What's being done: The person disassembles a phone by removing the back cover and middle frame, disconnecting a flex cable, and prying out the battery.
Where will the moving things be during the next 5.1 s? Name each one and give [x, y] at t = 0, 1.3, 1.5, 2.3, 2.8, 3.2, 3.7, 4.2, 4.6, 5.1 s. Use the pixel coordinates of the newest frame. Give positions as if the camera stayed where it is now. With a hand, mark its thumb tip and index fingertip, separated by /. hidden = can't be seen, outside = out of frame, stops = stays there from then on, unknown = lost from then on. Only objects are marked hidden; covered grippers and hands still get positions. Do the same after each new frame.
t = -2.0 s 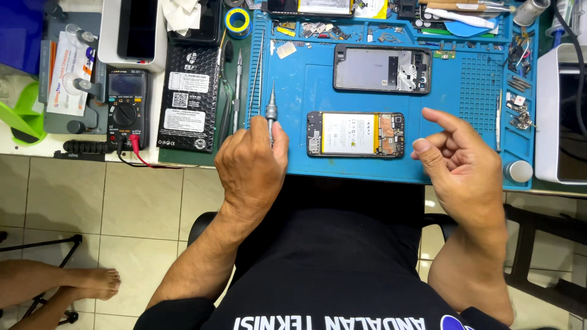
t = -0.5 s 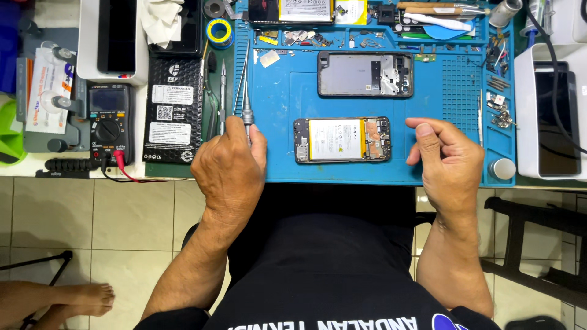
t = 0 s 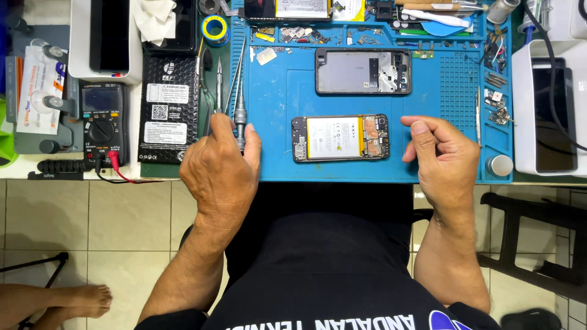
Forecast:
left hand: [246, 125]/[228, 131] [333, 159]/[328, 104] [334, 159]/[328, 104] [335, 160]/[329, 104] [336, 160]/[329, 103] [323, 145]/[312, 96] [240, 103]/[238, 75] [185, 80]/[187, 75] [225, 80]/[206, 115] [274, 82]/[252, 100]
right hand: [417, 121]/[404, 118] [372, 148]/[368, 133] [367, 151]/[367, 146] [370, 156]/[370, 149] [371, 159]/[370, 152] [393, 141]/[387, 131] [405, 116]/[403, 106] [410, 117]/[406, 109] [411, 117]/[406, 110] [415, 117]/[410, 110]

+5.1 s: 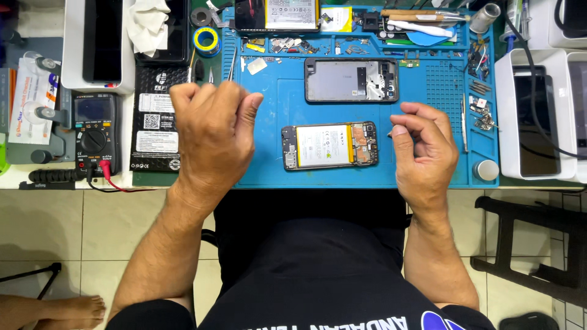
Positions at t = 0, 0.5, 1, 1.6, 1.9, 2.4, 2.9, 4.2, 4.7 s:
white plastic pry tool: [420, 27] [420, 27] [420, 27] [442, 34] [444, 34] [413, 72] [362, 134] [359, 107] [352, 105]
left hand: [261, 93]/[239, 111] [349, 31]/[348, 27] [415, 20]/[418, 18] [425, 38]/[431, 23] [426, 27]/[428, 21] [427, 74]/[419, 87] [370, 138]/[377, 132] [311, 169]/[283, 108] [311, 169]/[280, 108]
right hand: [400, 125]/[394, 118] [418, 126]/[411, 121] [422, 128]/[415, 122] [421, 128]/[415, 123] [421, 128]/[415, 123] [433, 134]/[440, 117] [375, 150]/[376, 146] [351, 112]/[348, 108] [345, 112]/[343, 111]

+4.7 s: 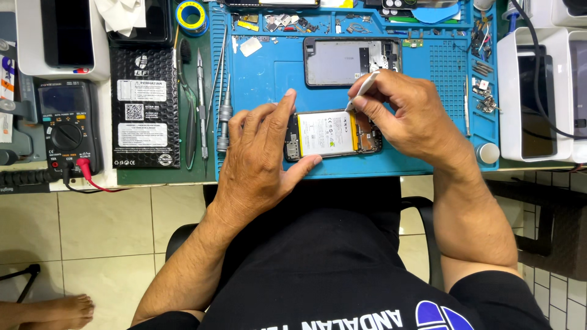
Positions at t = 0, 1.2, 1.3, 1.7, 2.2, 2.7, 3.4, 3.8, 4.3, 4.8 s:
opened phone body with exposed circuit board: [333, 133] [332, 134] [332, 134] [331, 136] [330, 137] [327, 142] [324, 147] [325, 150] [333, 138] [332, 135]
white phone battery with yellow edges: [327, 133] [327, 134] [327, 135] [325, 136] [322, 140] [318, 144] [317, 148] [319, 151] [328, 138] [328, 135]
white plastic pry tool: [362, 91] [360, 91] [359, 86] [344, 85] [310, 97] [301, 101] [294, 102] [288, 108] [311, 111] [273, 113]
left hand: [320, 160]/[289, 95] [319, 160]/[290, 97] [318, 159]/[289, 96] [318, 160]/[286, 95] [317, 159]/[282, 93] [317, 158]/[280, 93] [314, 159]/[275, 91] [304, 134]/[286, 84] [303, 107]/[300, 118] [262, 100]/[265, 109]
right hand: [357, 98]/[355, 97] [350, 103]/[351, 100] [350, 98]/[352, 97] [332, 97]/[329, 95] [305, 109]/[300, 104] [296, 113]/[295, 110] [293, 115]/[300, 117] [295, 119]/[299, 121] [321, 146]/[316, 117] [339, 160]/[342, 110]

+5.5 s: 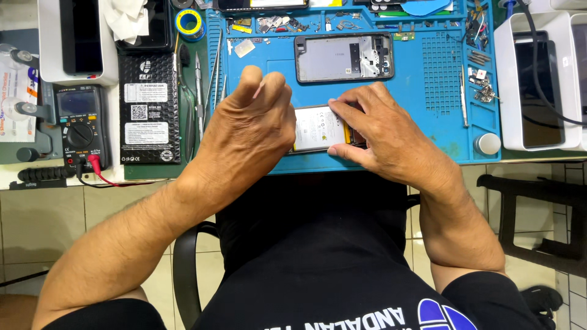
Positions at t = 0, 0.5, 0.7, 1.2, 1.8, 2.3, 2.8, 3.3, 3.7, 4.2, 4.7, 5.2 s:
white phone battery with yellow edges: [319, 127] [318, 127] [318, 127] [319, 128] [317, 127] [315, 129] [315, 128] [317, 128] [316, 127] [317, 131] [320, 130] [317, 112]
white plastic pry tool: [273, 111] [282, 114] [278, 114] [278, 115] [277, 116] [273, 116] [261, 116] [279, 119] [278, 117] [255, 103] [247, 109] [247, 109]
left hand: [260, 101]/[266, 119] [257, 102]/[265, 116] [264, 107]/[274, 109] [274, 101]/[272, 119] [272, 113]/[274, 110] [268, 113]/[255, 118] [255, 107]/[261, 123] [272, 114]/[265, 118] [276, 116]/[262, 122] [259, 102]/[248, 101] [304, 132]/[299, 129] [299, 120]/[296, 119]
right hand: [331, 152]/[331, 104] [329, 152]/[328, 104] [330, 151]/[329, 103] [329, 153]/[328, 105] [329, 151]/[328, 103] [318, 156]/[312, 105] [310, 156]/[307, 108] [310, 156]/[307, 104] [308, 152]/[305, 106] [327, 131]/[309, 113] [325, 126]/[315, 108] [332, 126]/[335, 117]

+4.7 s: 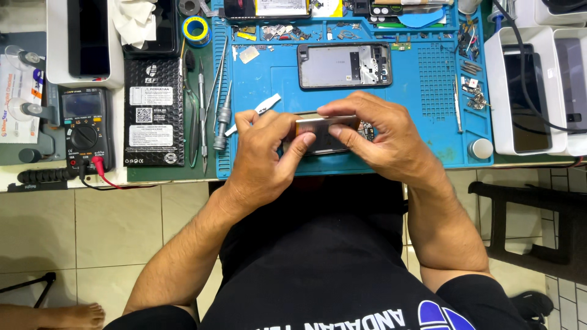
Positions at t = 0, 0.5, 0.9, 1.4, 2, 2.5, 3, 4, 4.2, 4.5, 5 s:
white phone battery with yellow edges: [327, 133] [324, 116] [327, 145] [335, 138] [330, 155] [334, 159] [335, 157] [371, 54] stops
left hand: [310, 135]/[305, 132] [307, 122]/[303, 122] [313, 137]/[317, 141] [325, 142]/[325, 133] [314, 146]/[309, 158] [311, 143]/[305, 147] [311, 139]/[305, 141] [287, 130]/[291, 128] [283, 129]/[288, 128] [271, 129]/[275, 118] [258, 121]/[243, 123]
right hand: [331, 129]/[322, 112] [338, 129]/[340, 121] [336, 144]/[339, 146] [352, 138]/[353, 139] [338, 177]/[345, 127] [340, 182]/[350, 139] [341, 178]/[351, 136] [373, 74]/[386, 49] [370, 75]/[384, 51] [369, 84]/[386, 47] [390, 85]/[403, 69]

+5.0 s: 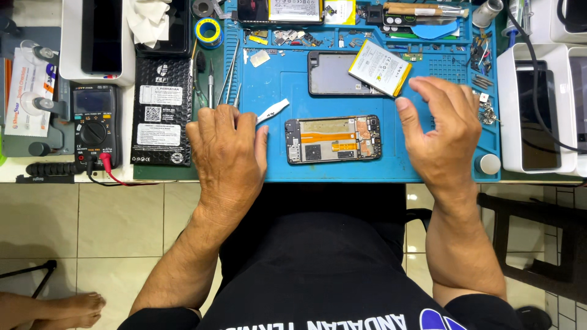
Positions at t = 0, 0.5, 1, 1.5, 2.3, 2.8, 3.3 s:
white plastic pry tool: [266, 115] [264, 108] [270, 117] [249, 103] [236, 100] [241, 101] [241, 101]
left hand: [264, 126]/[249, 128] [253, 115]/[246, 122] [260, 132]/[247, 140] [250, 122]/[239, 134] [238, 121]/[226, 131] [311, 155]/[293, 121] [318, 164]/[315, 111]
right hand: [398, 98]/[411, 83] [401, 117]/[405, 106] [403, 116]/[408, 108] [403, 117]/[406, 108] [403, 115]/[405, 109] [405, 118]/[405, 114] [405, 118]/[404, 113]

